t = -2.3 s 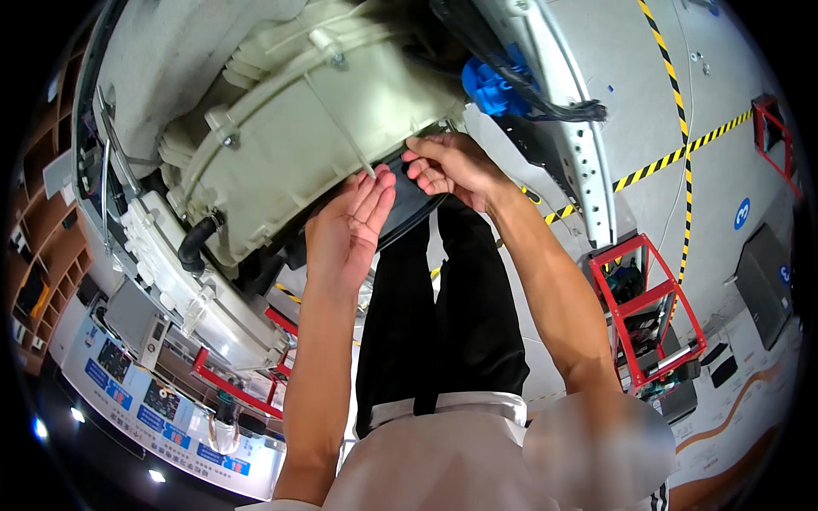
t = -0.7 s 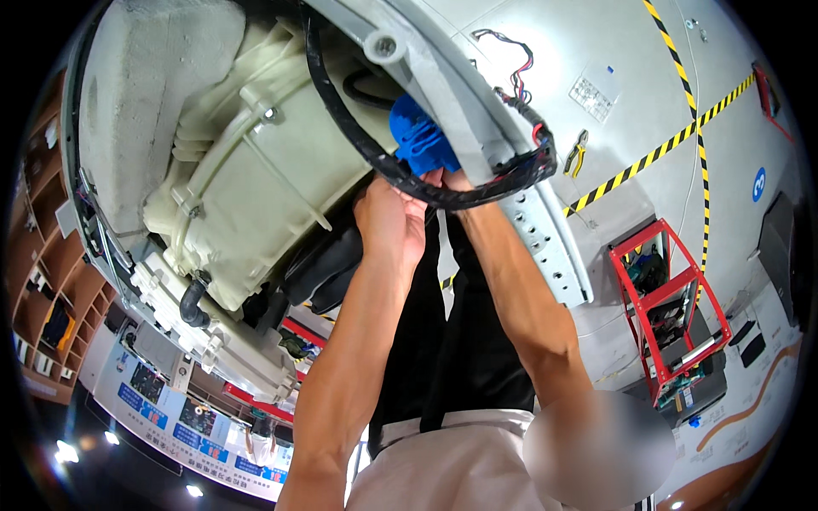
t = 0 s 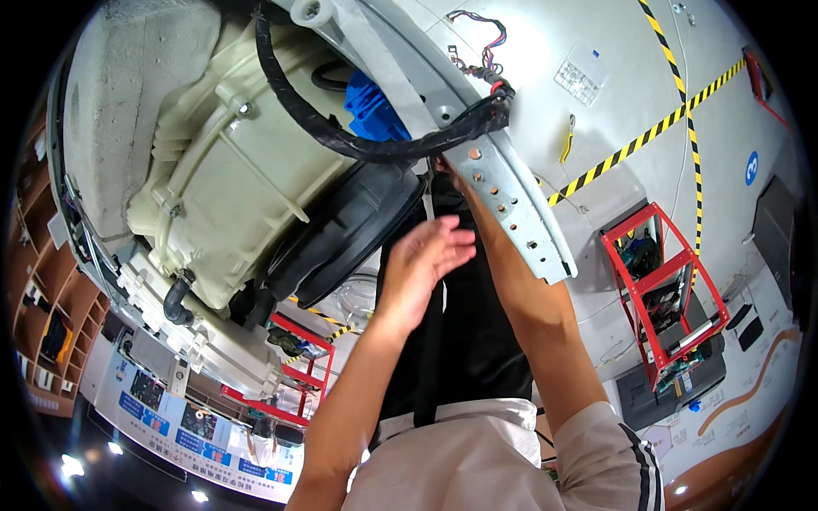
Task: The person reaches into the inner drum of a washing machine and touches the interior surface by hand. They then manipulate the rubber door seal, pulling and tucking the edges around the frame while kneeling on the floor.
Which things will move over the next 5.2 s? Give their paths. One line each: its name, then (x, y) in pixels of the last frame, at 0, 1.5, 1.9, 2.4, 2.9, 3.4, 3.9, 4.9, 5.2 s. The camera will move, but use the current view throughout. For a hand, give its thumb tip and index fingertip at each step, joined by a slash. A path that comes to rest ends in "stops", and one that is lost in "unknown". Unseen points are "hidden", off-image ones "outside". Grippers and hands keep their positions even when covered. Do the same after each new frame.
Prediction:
black rubber door seal: (348, 227) (351, 232) (357, 233) (352, 232) (333, 242) (333, 242) (331, 251) (327, 266) (321, 258)
left hand: (441, 226)/(453, 221) (427, 242)/(427, 220) (425, 240)/(425, 220) (413, 276)/(414, 262) (309, 304)/(311, 297) (289, 283)/(281, 275) (285, 258)/(277, 252) (277, 249)/(268, 240) (267, 262)/(259, 256)
right hand: (479, 218)/(475, 217) (437, 170)/(439, 164) (420, 154)/(423, 146) (424, 152)/(414, 140) (432, 139)/(420, 124) (421, 220)/(423, 198) (269, 280)/(257, 281) (263, 285)/(250, 280) (257, 280)/(241, 277)

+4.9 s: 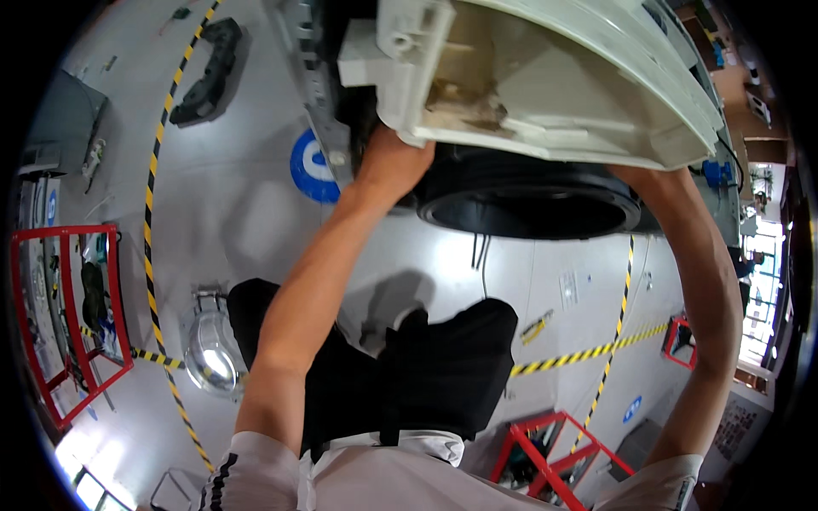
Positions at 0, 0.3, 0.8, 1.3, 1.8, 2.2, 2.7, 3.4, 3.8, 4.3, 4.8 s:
black rubber door seal: (527, 198) (525, 186) (528, 182) (523, 180) (525, 176) (519, 174) (518, 177) (524, 172) (516, 180) (510, 186) (509, 190)
left hand: (450, 128)/(450, 112) (444, 113)/(442, 100) (445, 102)/(442, 92) (441, 97)/(436, 87) (449, 96)/(443, 87) (447, 95)/(443, 85) (440, 97)/(435, 90) (416, 120)/(413, 112) (412, 132)/(411, 119) (415, 136)/(418, 123) (423, 134)/(425, 124)
right hand: (586, 112)/(577, 92) (581, 102)/(577, 80) (577, 96)/(574, 81) (569, 95)/(563, 70) (525, 90)/(533, 66) (530, 80)/(530, 68) (556, 88)/(555, 64) (590, 83)/(594, 60) (476, 152)/(463, 137) (450, 128)/(447, 123) (444, 112)/(445, 111)

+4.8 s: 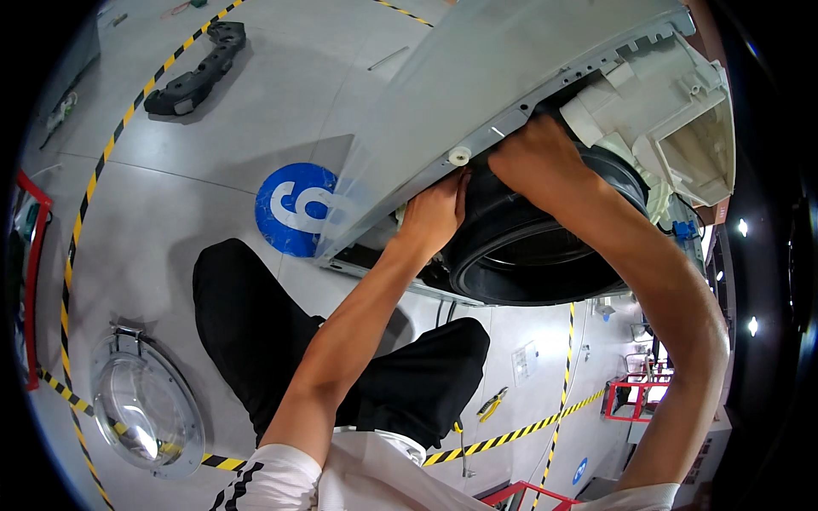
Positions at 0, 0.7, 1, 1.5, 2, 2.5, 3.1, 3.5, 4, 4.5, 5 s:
black rubber door seal: (543, 243) (539, 237) (544, 231) (544, 224) (542, 224) (537, 223) (536, 222) (529, 218) (532, 224) (527, 221) (537, 225)
left hand: (463, 179)/(462, 171) (454, 180)/(452, 172) (433, 199)/(434, 188) (431, 192)/(429, 186) (425, 191)/(422, 181) (424, 207)/(424, 195) (411, 218)/(412, 205) (407, 215)/(405, 190) (411, 215)/(411, 204) (411, 199)/(407, 192) (439, 203)/(446, 181)
right hand: (510, 155)/(510, 155) (510, 153)/(503, 146) (484, 207)/(485, 201) (408, 326)/(404, 319) (396, 314)/(387, 309) (417, 232)/(412, 220) (411, 233)/(408, 221) (405, 227)/(402, 221) (409, 228)/(405, 214) (405, 218)/(401, 207) (413, 230)/(402, 214)

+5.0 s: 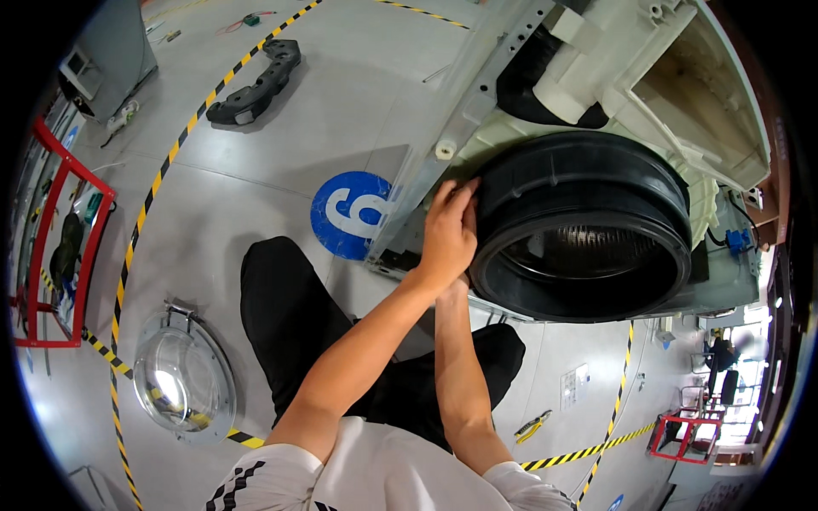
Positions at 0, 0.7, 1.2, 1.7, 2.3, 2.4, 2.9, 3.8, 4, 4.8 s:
black rubber door seal: (579, 234) (581, 248) (575, 262) (580, 238) (579, 236) (581, 238) (587, 260) (577, 260) (514, 267) (573, 221)
left hand: (471, 206)/(477, 184) (467, 256)/(470, 235) (478, 255)/(479, 243) (474, 245)/(475, 241) (475, 248)/(471, 245) (476, 251)/(473, 245) (482, 260)/(479, 247) (482, 277)/(485, 270) (483, 267)/(482, 260) (493, 261)/(497, 258)
right hand: (457, 236)/(447, 221) (455, 300)/(455, 285) (475, 322)/(473, 315) (496, 270)/(490, 260) (495, 271)/(490, 255) (497, 270)/(492, 253) (500, 274)/(491, 259) (516, 311)/(510, 309) (523, 318)/(516, 314) (543, 283)/(548, 271)

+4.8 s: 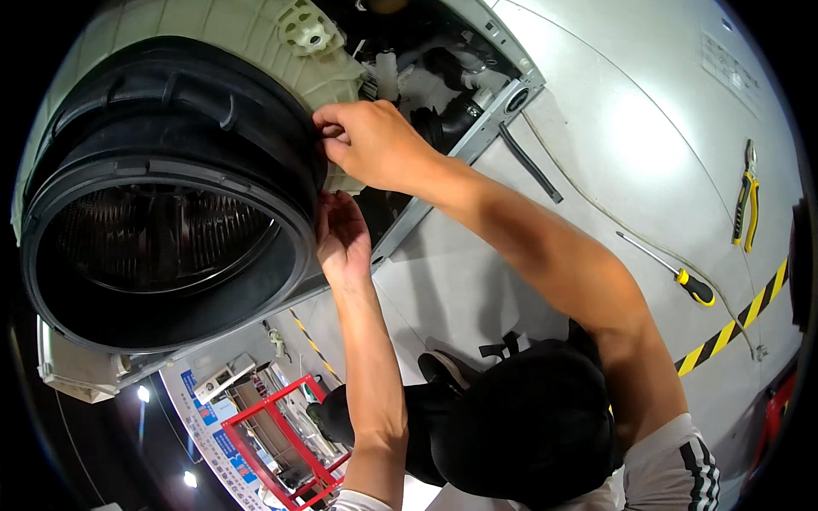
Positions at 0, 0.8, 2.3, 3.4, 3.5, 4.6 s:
black rubber door seal: (173, 204) (174, 214) (173, 218) (167, 202) (167, 198) (140, 223)
left hand: (316, 206)/(315, 196) (317, 201)/(322, 192) (203, 64)/(202, 72) (204, 61)/(205, 60) (204, 58)/(209, 55) (71, 104)/(74, 93)
right hand: (328, 143)/(318, 122) (331, 148)/(329, 135) (303, 125)/(302, 113) (306, 123)/(313, 125) (309, 121)/(316, 123) (161, 52)/(179, 44)

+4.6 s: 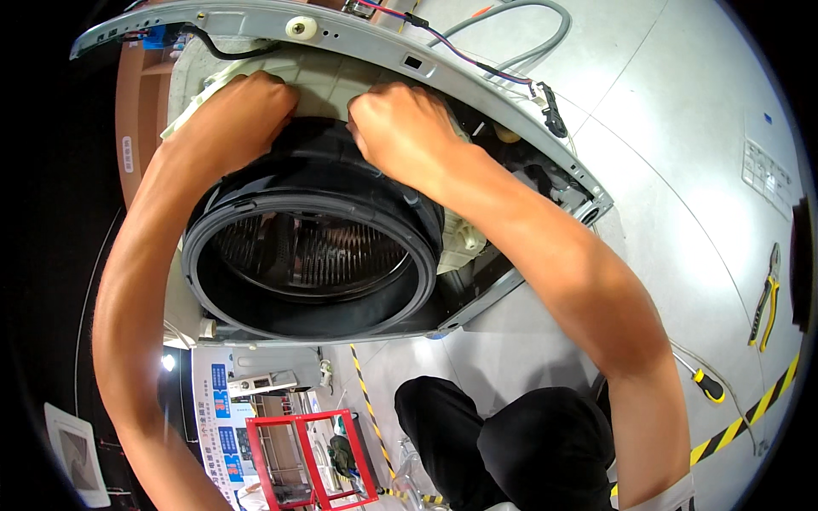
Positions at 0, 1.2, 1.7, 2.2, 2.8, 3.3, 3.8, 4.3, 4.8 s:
black rubber door seal: (313, 236) (330, 235) (327, 230) (309, 244) (342, 218) (273, 238) (293, 249) stops
left hand: (273, 120)/(275, 111) (212, 167)/(220, 143) (237, 195)/(217, 146) (206, 252)/(186, 228) (225, 263)/(198, 222) (238, 293)/(216, 252) (251, 287)/(245, 259) (227, 302)/(218, 281) (226, 311)/(212, 291)
right hand: (363, 126)/(375, 125) (451, 240)/(442, 223) (457, 251)/(444, 229) (420, 271)/(452, 201) (455, 258)/(477, 230) (489, 506)/outside (268, 417)/(572, 402) outside (174, 12)/outside

